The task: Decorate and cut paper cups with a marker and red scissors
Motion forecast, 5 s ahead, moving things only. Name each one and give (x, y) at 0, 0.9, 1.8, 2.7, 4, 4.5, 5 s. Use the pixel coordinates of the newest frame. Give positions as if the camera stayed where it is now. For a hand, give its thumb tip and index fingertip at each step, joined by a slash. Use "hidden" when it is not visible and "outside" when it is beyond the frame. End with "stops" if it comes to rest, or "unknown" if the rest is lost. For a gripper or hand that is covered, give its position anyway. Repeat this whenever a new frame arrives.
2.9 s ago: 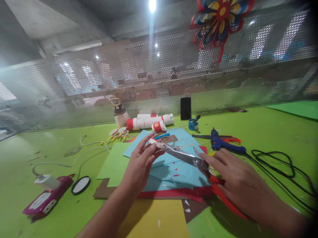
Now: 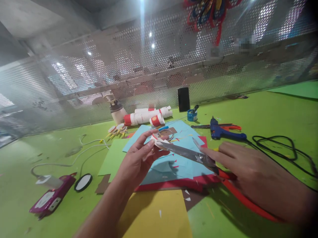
red-handled scissors: (209, 163) (209, 163) (210, 166) (210, 166) (213, 169) hidden hidden
right hand: (222, 162)/(204, 155) (220, 165)/(204, 155) (225, 169)/(206, 162) (224, 171)/(204, 160) (226, 176)/(203, 160) unknown

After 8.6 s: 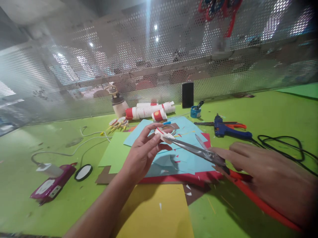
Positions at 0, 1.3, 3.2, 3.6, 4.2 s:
red-handled scissors: hidden (218, 158) (221, 166) (218, 159) (221, 153)
cut white and red paper cup base: (164, 135) (163, 136) (152, 129) (162, 136) (188, 154)
left hand: (161, 134)/(162, 126) (161, 134)/(162, 126) (157, 139)/(148, 123) (163, 147)/(164, 124) (184, 161)/(192, 153)

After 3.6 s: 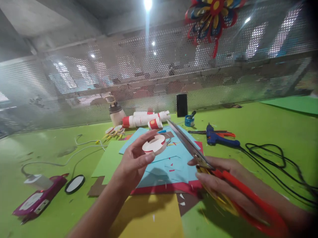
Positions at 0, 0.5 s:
cut white and red paper cup base: (154, 145) (178, 161)
left hand: (155, 155)/(156, 133) (174, 168)/(181, 161)
right hand: (198, 169)/(190, 167) (196, 168)/(201, 179)

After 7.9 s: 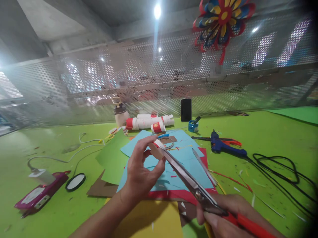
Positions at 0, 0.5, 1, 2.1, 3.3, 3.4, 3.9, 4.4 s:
red-handled scissors: hidden hidden (220, 168) (211, 177) (219, 181) (217, 180) (220, 172) (207, 176)
cut white and red paper cup base: (157, 149) (158, 149) (161, 152) (184, 184) (186, 181) (185, 182) (185, 180) (154, 156)
left hand: (163, 159)/(156, 140) (163, 156)/(157, 140) (168, 159)/(165, 141) (192, 194)/(190, 172) (192, 185)/(191, 167) (192, 185)/(191, 168) (184, 175)/(189, 166) (153, 143)/(161, 153)

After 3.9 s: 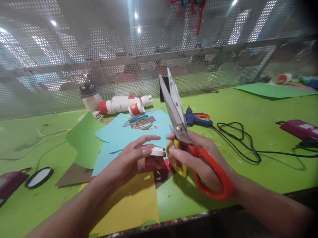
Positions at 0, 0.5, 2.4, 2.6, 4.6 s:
red-handled scissors: (184, 139) (175, 146) hidden hidden hidden
cut white and red paper cup base: (156, 152) (123, 136) (133, 143) (133, 143) (132, 139)
left hand: (153, 148)/(161, 140) (121, 123)/(131, 132) (136, 130)/(140, 143) (135, 130)/(141, 143) (124, 131)/(139, 131)
right hand: (173, 150)/(169, 141) (181, 149)/(172, 141) unknown

